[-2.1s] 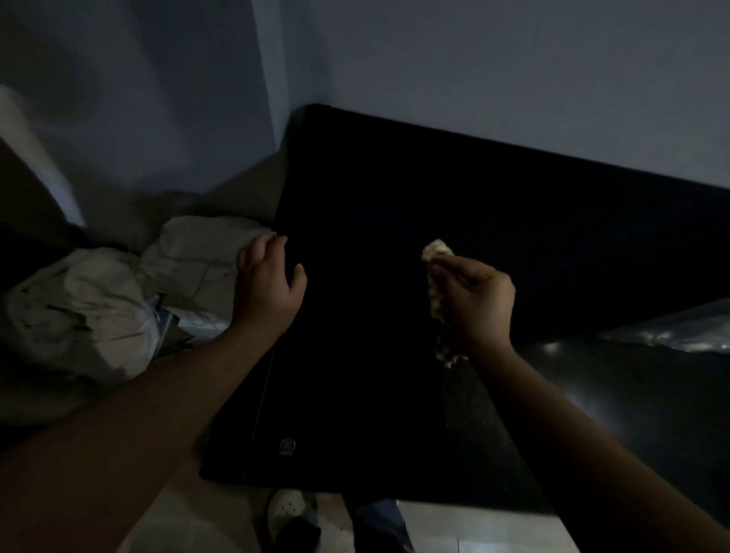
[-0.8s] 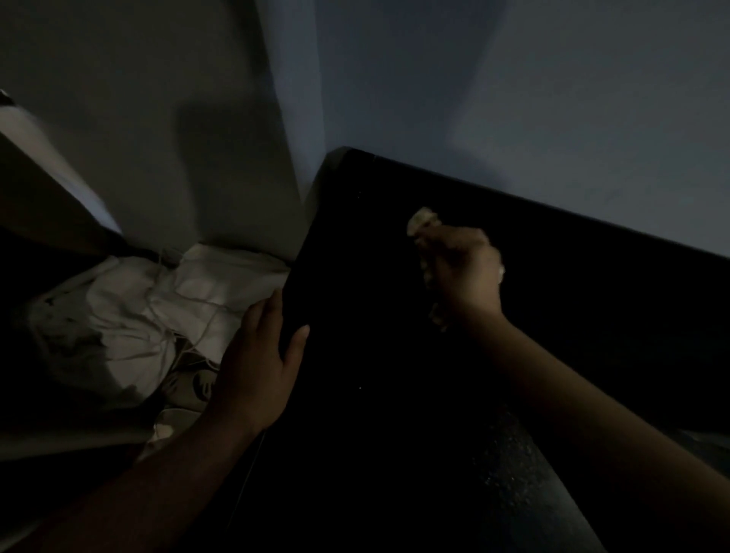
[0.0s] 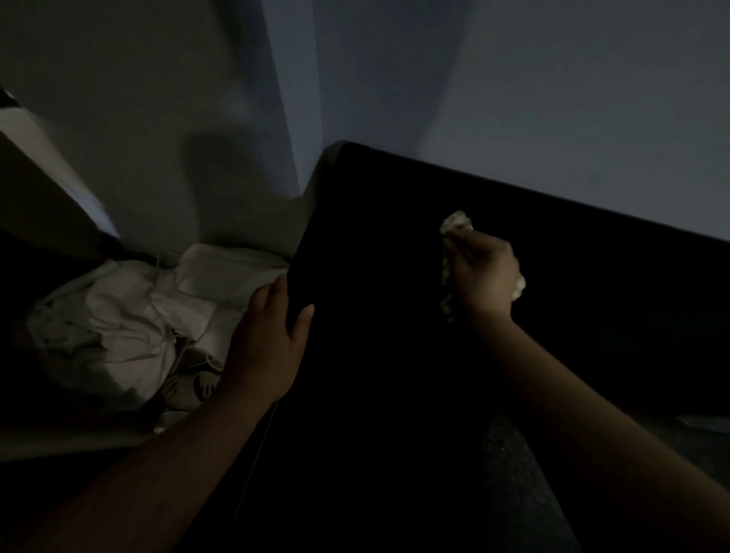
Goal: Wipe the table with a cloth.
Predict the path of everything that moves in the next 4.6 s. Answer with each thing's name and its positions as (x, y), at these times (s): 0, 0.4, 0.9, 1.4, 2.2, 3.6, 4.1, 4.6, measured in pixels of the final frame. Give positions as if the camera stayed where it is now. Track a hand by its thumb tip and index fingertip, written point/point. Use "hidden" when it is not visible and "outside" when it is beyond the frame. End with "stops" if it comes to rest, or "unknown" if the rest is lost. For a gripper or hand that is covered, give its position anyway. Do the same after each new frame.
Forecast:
checkered cleaning cloth: (452, 242) (393, 310) (368, 386) (362, 419) (351, 517) (452, 277) (423, 163) (400, 159)
left hand: (313, 303)/(288, 268) (313, 299)/(291, 271) (307, 303)/(286, 276) (309, 301)/(284, 274) (233, 488)/(219, 438) (318, 287)/(290, 292) (316, 286)/(291, 279) (309, 285)/(291, 281)
right hand: (450, 241)/(444, 230) (399, 333)/(387, 317) (373, 418)/(360, 397) (364, 458)/(351, 428) outside/(343, 527) (455, 253)/(454, 242) (423, 163)/(416, 166) (404, 147)/(396, 157)

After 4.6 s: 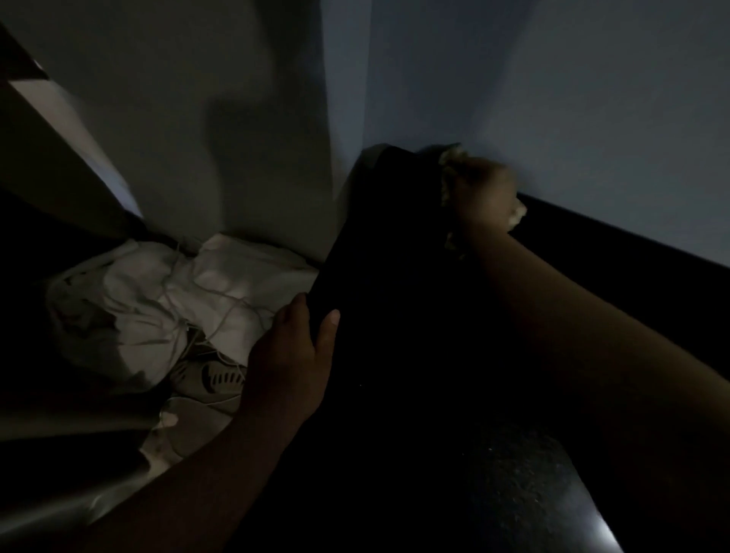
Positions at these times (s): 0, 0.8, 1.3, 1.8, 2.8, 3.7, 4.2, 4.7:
checkered cleaning cloth: (449, 171) (384, 231) (439, 227) (405, 178) (424, 242) (401, 368) (317, 389) (335, 375)
left hand: (336, 311)/(315, 296) (328, 307)/(316, 300) (325, 309)/(316, 299) (327, 307)/(314, 300) (327, 309)/(315, 296) (266, 396)/(272, 408) (248, 432)/(269, 424) (242, 434)/(266, 426)
right hand: (456, 159)/(445, 168) (391, 254)/(378, 248) (440, 245)/(430, 234) (402, 192)/(391, 196) (432, 220)/(423, 211) (326, 388)/(305, 370) (329, 412)/(310, 410) (337, 416)/(322, 383)

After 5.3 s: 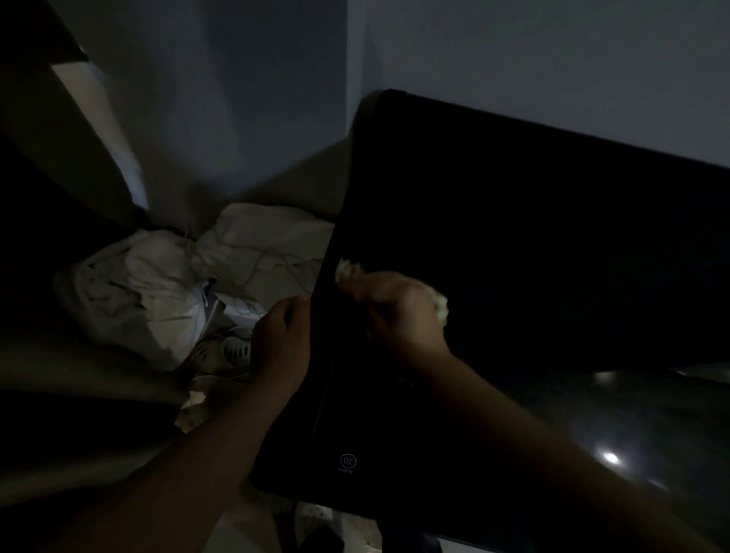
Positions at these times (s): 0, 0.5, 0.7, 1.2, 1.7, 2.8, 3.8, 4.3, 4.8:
checkered cleaning cloth: (349, 273) (332, 328) (379, 314) (406, 381) (421, 296) outside (368, 292) (406, 105) (370, 124)
left hand: (305, 292)/(314, 314) (284, 349)/(302, 353) (277, 369)/(296, 385) (274, 371)/(291, 395) (281, 371)/(297, 394) outside (150, 390)/(156, 377) (285, 201)/(278, 209) (277, 216)/(270, 215)
right hand: (359, 296)/(344, 285) (345, 356)/(327, 338) (389, 325)/(377, 327) (353, 406)/(335, 398) (432, 315)/(434, 288) outside/(319, 532) (381, 272)/(376, 261) (412, 89)/(406, 85) (361, 148)/(354, 135)

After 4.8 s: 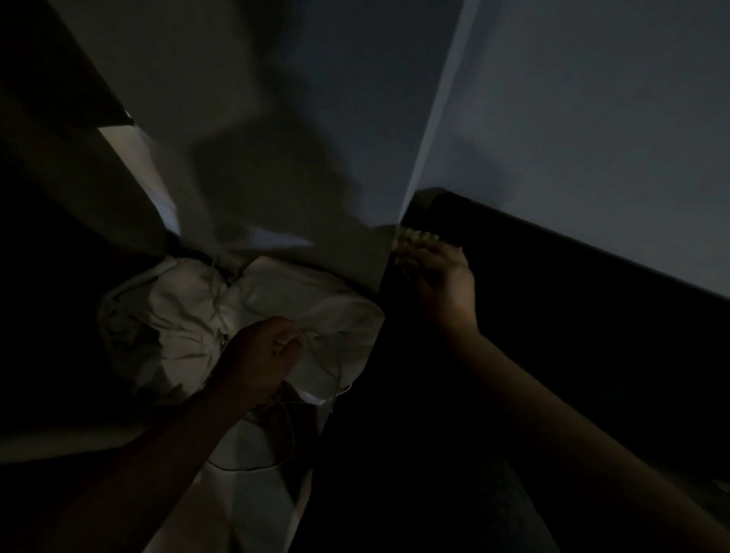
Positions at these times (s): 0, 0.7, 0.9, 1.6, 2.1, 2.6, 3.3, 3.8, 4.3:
checkered cleaning cloth: (420, 242) outside outside hidden hidden hidden hidden hidden hidden
left hand: (302, 340)/(294, 330) outside outside outside unknown
right hand: (406, 267)/(400, 251) outside outside unknown

